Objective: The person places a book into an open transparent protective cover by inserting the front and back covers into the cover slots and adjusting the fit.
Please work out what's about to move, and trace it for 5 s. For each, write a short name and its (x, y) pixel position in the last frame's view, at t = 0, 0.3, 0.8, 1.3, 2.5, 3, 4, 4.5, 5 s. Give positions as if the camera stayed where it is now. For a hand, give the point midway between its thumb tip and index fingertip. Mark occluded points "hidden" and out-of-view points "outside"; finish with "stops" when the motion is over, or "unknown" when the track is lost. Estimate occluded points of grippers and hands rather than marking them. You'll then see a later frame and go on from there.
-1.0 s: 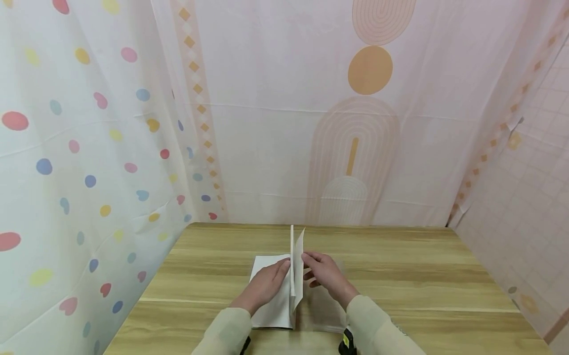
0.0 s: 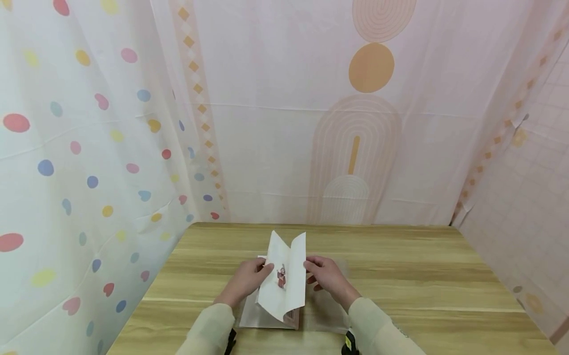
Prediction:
left hand: (261, 266) (253, 270) (246, 275) (247, 272) (286, 271) (288, 277) (290, 281) (291, 283) (294, 287)
right hand: (290, 260) (290, 263) (291, 265) (293, 266) (295, 268) (296, 270) (301, 270) (309, 276) (311, 281)

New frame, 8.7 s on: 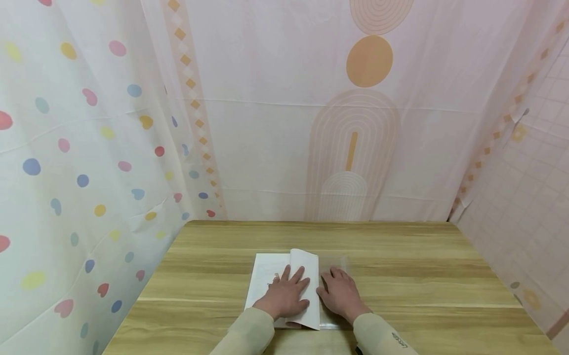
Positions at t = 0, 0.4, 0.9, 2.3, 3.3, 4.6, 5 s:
left hand: (295, 288) (297, 288) (298, 286) (292, 282) stops

